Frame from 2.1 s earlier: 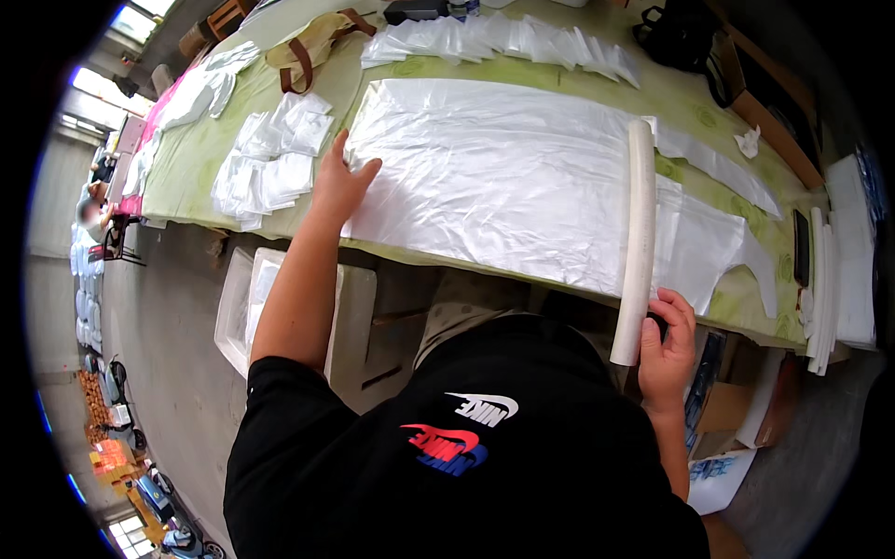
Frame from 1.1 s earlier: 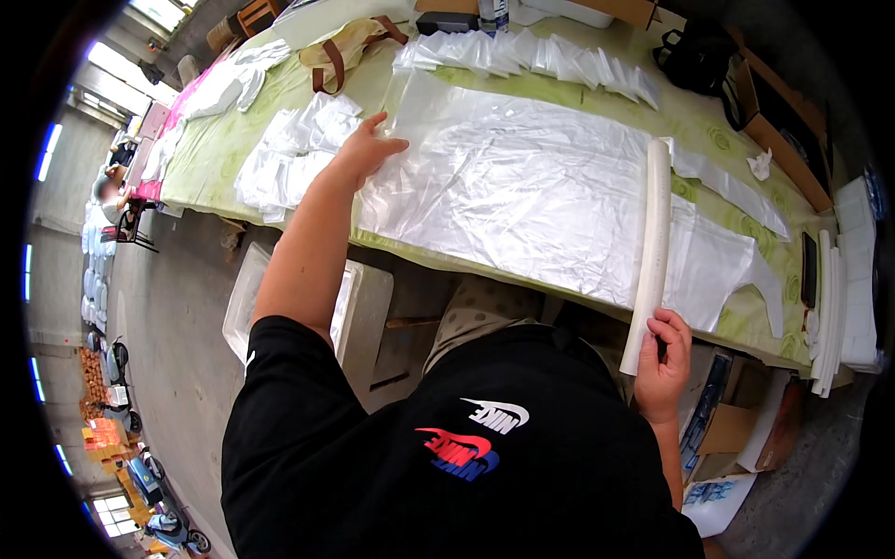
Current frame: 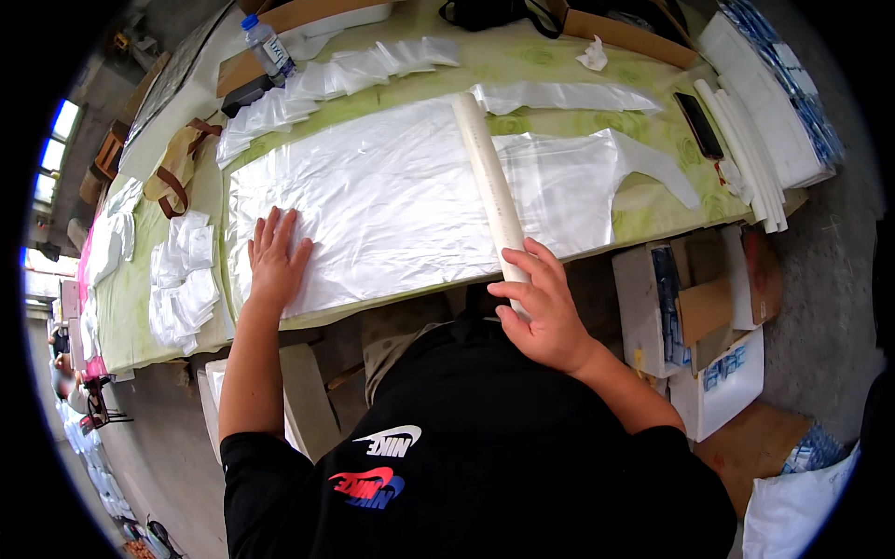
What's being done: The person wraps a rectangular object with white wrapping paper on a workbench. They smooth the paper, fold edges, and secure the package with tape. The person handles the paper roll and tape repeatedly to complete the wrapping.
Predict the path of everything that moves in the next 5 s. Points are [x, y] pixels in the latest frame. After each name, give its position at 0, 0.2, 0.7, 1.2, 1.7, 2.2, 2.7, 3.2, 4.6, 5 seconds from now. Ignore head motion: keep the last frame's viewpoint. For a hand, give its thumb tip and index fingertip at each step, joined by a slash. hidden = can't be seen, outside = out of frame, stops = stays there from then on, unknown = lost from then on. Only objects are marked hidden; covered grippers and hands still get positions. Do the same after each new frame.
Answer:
thin white plastic apron sheet: [406, 207] [406, 207] [406, 207] [417, 203] [419, 201] [416, 203] [421, 201] [427, 201] [429, 193] [434, 206]
left hand: [306, 244]/[290, 212] [297, 239]/[280, 203] [360, 244]/[344, 197] [388, 253]/[374, 221] [384, 252]/[377, 220] unknown
right hand: [503, 310]/[495, 291] [497, 302]/[488, 281] [604, 202]/[610, 177] [590, 191]/[597, 167] [652, 168]/[668, 153] [693, 197]/[712, 176] [638, 169]/[644, 159] [624, 196]/[628, 181] [661, 172]/[667, 162] [624, 245]/[630, 226]

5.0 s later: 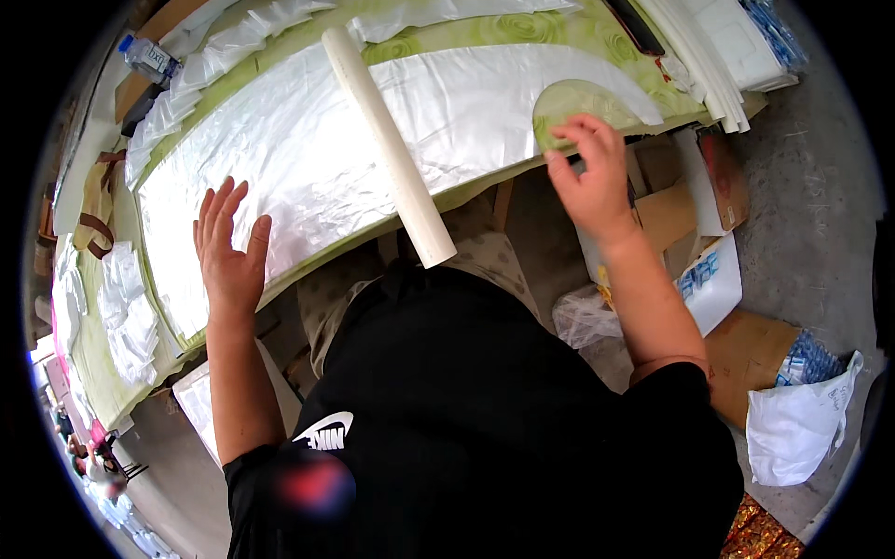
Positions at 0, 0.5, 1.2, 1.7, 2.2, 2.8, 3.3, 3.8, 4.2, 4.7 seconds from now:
white roller tube: [387, 143] [387, 143] [387, 143] [387, 143] [387, 143] [380, 131] [374, 137] [329, 165] [304, 177] [305, 178]
thin white plastic apron sheet: [316, 162] [316, 162] [316, 148] [309, 149] [315, 172] [278, 177] [265, 182] [258, 186] [249, 196] [255, 190]
left hand: [262, 218]/[244, 186] [488, 171]/[497, 130] [472, 112]/[473, 112] [506, 73]/[472, 33] [229, 153]/[227, 144] [369, 150]/[352, 102] [356, 149]/[353, 91] [369, 149]/[360, 113] [335, 183]/[313, 136] [333, 189]/[311, 141]
right hand: [554, 155]/[557, 132] [533, 168]/[538, 153] [517, 185]/[516, 168] [511, 58]/outside [492, 160]/[490, 124] [428, 245]/[412, 227] [411, 268]/[389, 239] [411, 243]/[398, 217] [334, 138]/[324, 102] [520, 11]/[556, 6]

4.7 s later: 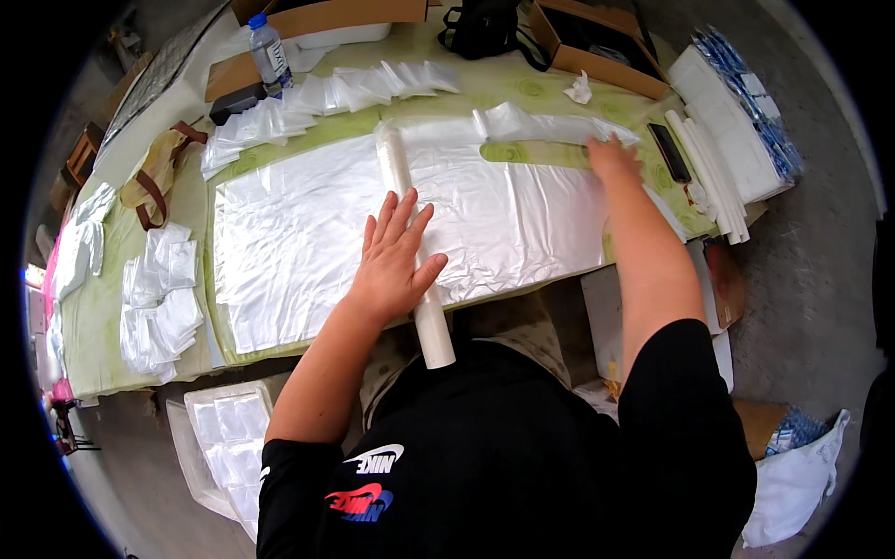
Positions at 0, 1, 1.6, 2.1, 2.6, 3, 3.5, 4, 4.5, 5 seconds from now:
white roller tube: [410, 240] [405, 247] [345, 259] [240, 277] [229, 260] [362, 241] [389, 241] [510, 295] [442, 232] [467, 197]
thin white plastic apron sheet: [357, 235] [337, 234] [319, 244] [237, 261] [224, 239] [350, 202] [366, 187] [330, 150] [372, 254] [393, 249]
left hand: [442, 258]/[426, 209] [404, 242]/[416, 217] [335, 255]/[337, 244] [255, 254]/[216, 224] [229, 246]/[223, 227] [339, 211]/[366, 188] [393, 204]/[342, 166] [329, 136]/[322, 127] [381, 250]/[382, 230] [400, 310]/[408, 297]
right hand: [590, 136]/[614, 134] [404, 298]/[387, 281] [378, 353]/[365, 349] [414, 364]/[407, 360] [425, 360]/[415, 349] [408, 364]/[397, 293] [421, 342]/[421, 272] [586, 378]/[559, 332] [523, 285]/[520, 245] [533, 253]/[535, 215]

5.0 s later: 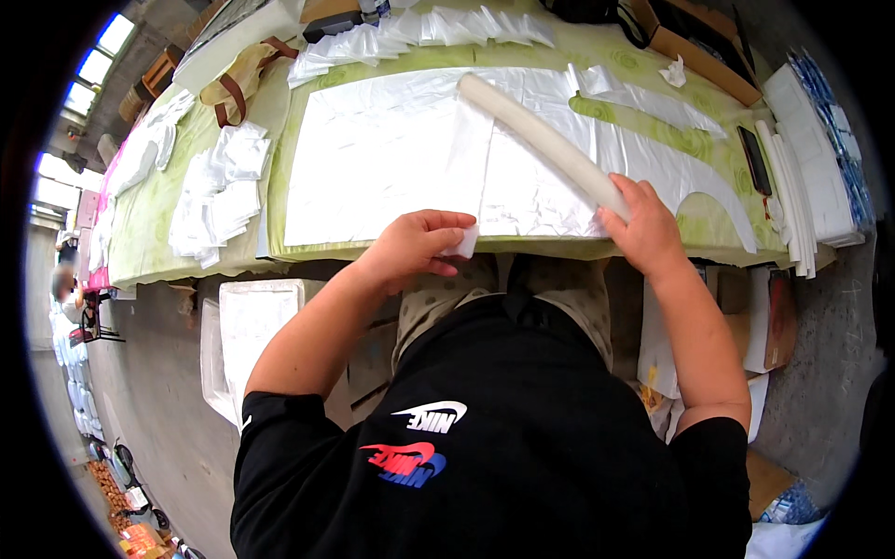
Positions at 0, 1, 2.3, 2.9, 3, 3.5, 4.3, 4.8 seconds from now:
white roller tube: [550, 143] [570, 146] stops
thin white plastic apron sheet: [466, 175] [500, 201] [499, 183] [506, 222] [507, 220] [505, 205] [513, 185] [518, 193]
left hand: [460, 235]/[471, 227] [421, 289]/[457, 224] [515, 243]/[500, 162] [490, 264]/[510, 215] [487, 254]/[510, 212] [487, 213]/[487, 196] [501, 205]/[507, 156] [502, 215]/[520, 171]
right hand: [605, 213]/[615, 176] [517, 233]/[507, 216] [520, 185]/[526, 159] [543, 246]/[534, 221] [547, 240]/[533, 217] [528, 209]/[529, 199] [531, 201]/[538, 205] [532, 207]/[533, 170]

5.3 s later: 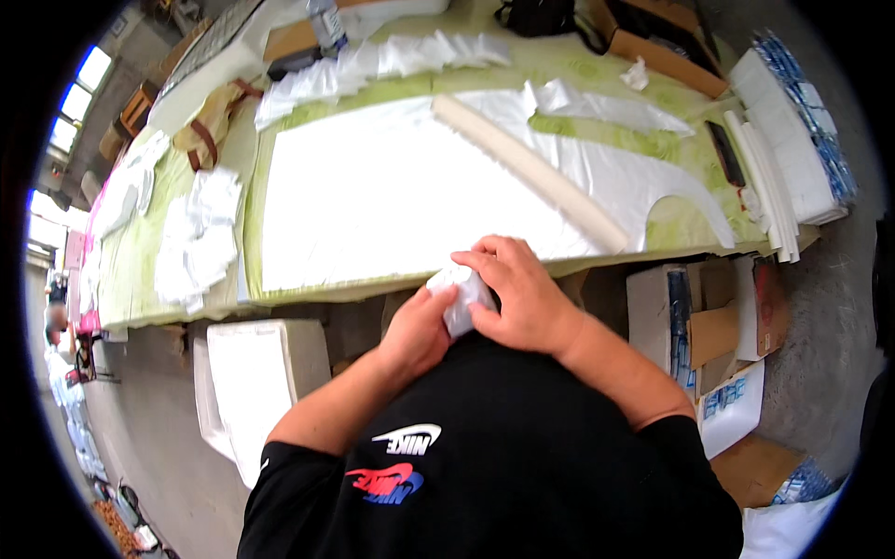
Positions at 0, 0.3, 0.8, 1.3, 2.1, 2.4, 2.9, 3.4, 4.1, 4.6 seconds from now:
white roller tube: [533, 170] [533, 170] [533, 170] [533, 170] [562, 166] [618, 182] [653, 195] [672, 191] [658, 186] [671, 158]
thin white plastic apron sheet: [460, 296] [462, 270] [517, 85] [499, 62] [500, 50] stops
left hand: [450, 282]/[467, 273] [444, 254]/[450, 244] [431, 242]/[429, 225] [440, 259]/[442, 243] [433, 226]/[433, 217] [433, 222]/[432, 215] [431, 228]/[430, 220] [420, 234]/[420, 229] [428, 235]/[427, 223] [449, 243]/[446, 220]
right hand: [480, 297]/[464, 249] [478, 271]/[479, 233] [525, 82]/[542, 75] [514, 56]/[526, 56] [593, 247]/[595, 195] [634, 242]/[642, 199] [668, 252]/[680, 214] [684, 253]/[693, 218] [690, 258]/[687, 211] [695, 240]/[701, 192]

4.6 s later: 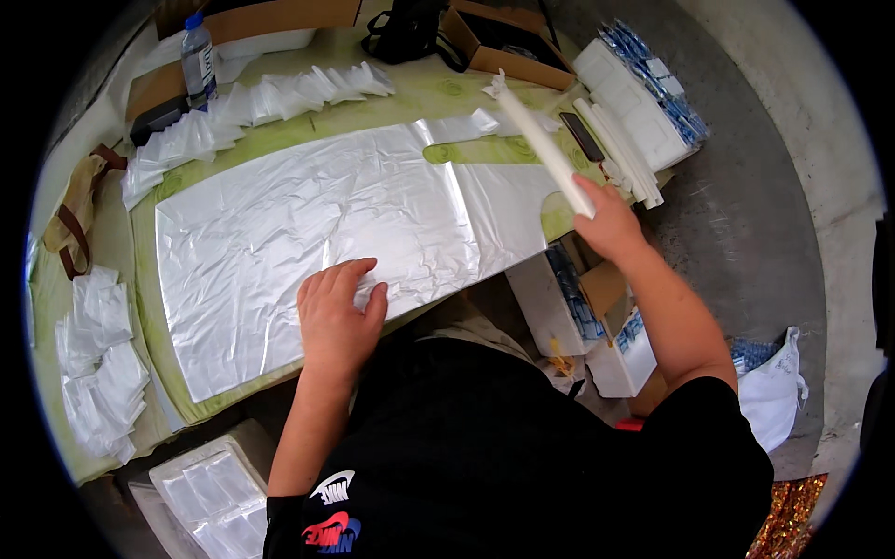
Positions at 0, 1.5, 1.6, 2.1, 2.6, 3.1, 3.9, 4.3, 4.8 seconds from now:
white roller tube: [550, 157] [461, 213] [453, 210] [452, 221] [443, 219] stops
thin white plastic apron sheet: [371, 224] [371, 224] [371, 224] [371, 224] [348, 228] [355, 226] [354, 226] [346, 226] [359, 223]
left hand: [377, 288]/[370, 266] [280, 242]/[255, 211] [277, 241]/[251, 210] [456, 227]/[462, 193] [492, 234]/[482, 228] [508, 243]/[502, 226] [497, 211]/[487, 208] [510, 201]/[493, 183] [488, 135]/[469, 123]
right hand: [584, 218]/[579, 178] [487, 282]/[488, 233] [477, 279]/[479, 229] [490, 289]/[485, 254] [525, 279]/[525, 264] [514, 271]/[511, 256] [523, 252]/[520, 236] [529, 170]/[542, 138] [518, 193]/[526, 159]

